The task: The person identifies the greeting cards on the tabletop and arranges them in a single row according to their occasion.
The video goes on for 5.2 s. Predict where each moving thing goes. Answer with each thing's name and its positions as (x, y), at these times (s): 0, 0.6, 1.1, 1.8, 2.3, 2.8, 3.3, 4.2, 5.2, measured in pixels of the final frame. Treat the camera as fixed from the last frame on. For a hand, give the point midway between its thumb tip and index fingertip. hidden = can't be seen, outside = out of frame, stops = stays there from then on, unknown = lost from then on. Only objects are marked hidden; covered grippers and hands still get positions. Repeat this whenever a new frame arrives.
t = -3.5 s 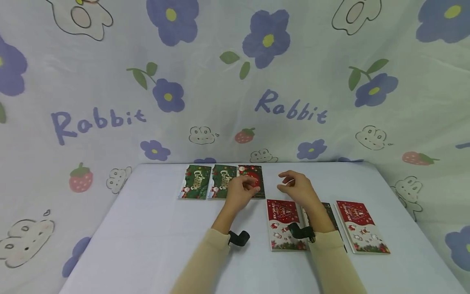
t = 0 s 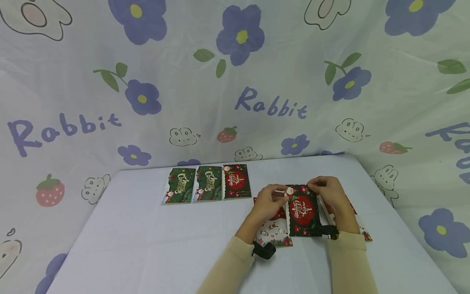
dark green Christmas card with red circle: (303, 210) (299, 203) (282, 187) (274, 181) (268, 178) (263, 175) (263, 177) stops
left hand: (281, 194) (280, 193) (261, 180) (253, 180) (248, 178) (245, 175) (245, 177) (246, 180) (246, 181)
right hand: (302, 186) (301, 178) (286, 181) (279, 179) (273, 176) (266, 173) (265, 176) stops

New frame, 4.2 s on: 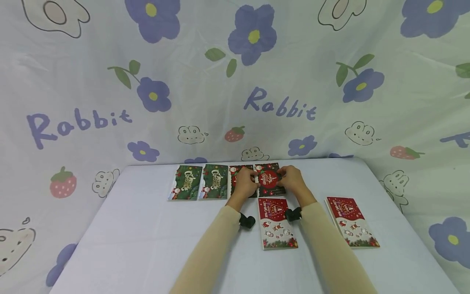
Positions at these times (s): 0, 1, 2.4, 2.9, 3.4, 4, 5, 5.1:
red and white Christmas card: (277, 223) (277, 223) (277, 223) (278, 223) (276, 218) (274, 215) (279, 205) (276, 203)
left hand: (252, 180) (252, 181) (251, 201) (253, 204) (252, 198) (252, 195) (259, 204) (258, 201)
right hand: (270, 178) (271, 180) (278, 192) (278, 194) (276, 194) (275, 194) (285, 185) (283, 184)

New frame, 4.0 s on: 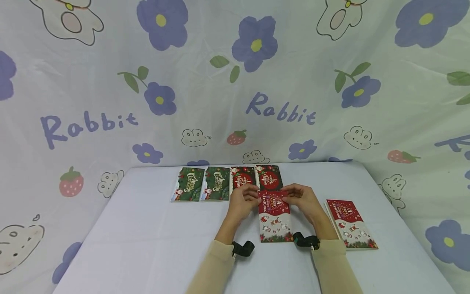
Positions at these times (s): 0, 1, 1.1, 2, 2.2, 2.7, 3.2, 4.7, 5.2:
red and white Christmas card: (275, 216) (279, 206) (277, 204) (268, 194) (270, 194) (279, 191) (293, 179) stops
left hand: (253, 196) (260, 205) (259, 202) (249, 195) (251, 196) (260, 192) (273, 182) (280, 185) (280, 182)
right hand: (276, 195) (285, 187) (283, 186) (271, 194) (273, 193) (283, 190) (296, 178) (297, 182) (299, 181)

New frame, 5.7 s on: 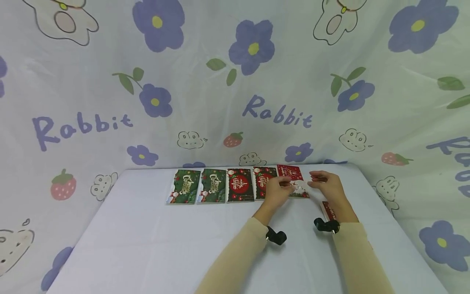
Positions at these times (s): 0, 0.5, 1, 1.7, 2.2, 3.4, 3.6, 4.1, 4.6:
red and white Christmas card: (331, 215) (331, 215) (331, 215) (345, 224) (345, 223) (344, 213) (343, 211) (336, 198) (332, 196)
left hand: (287, 185) (304, 197) (317, 209) (322, 215) (322, 215) (324, 216) (322, 214) (311, 200) (305, 198)
right hand: (303, 178) (320, 186) (335, 192) (342, 205) (341, 206) (342, 193) (341, 191) (333, 191) (330, 194)

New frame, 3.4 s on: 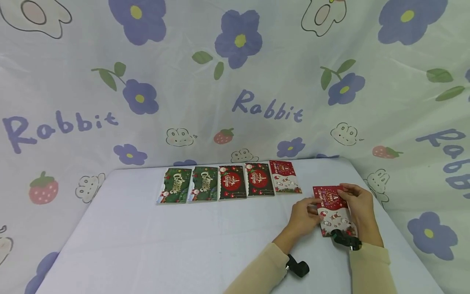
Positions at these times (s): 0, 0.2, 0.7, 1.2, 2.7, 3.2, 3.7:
red and white Christmas card: (333, 211) (332, 209) (324, 195) (320, 194) (312, 172) stops
left hand: (316, 211) (314, 209) (303, 196) (297, 194) (295, 179) stops
right hand: (334, 188) (333, 186) (325, 186) (322, 190) (314, 174) (312, 176) (312, 178)

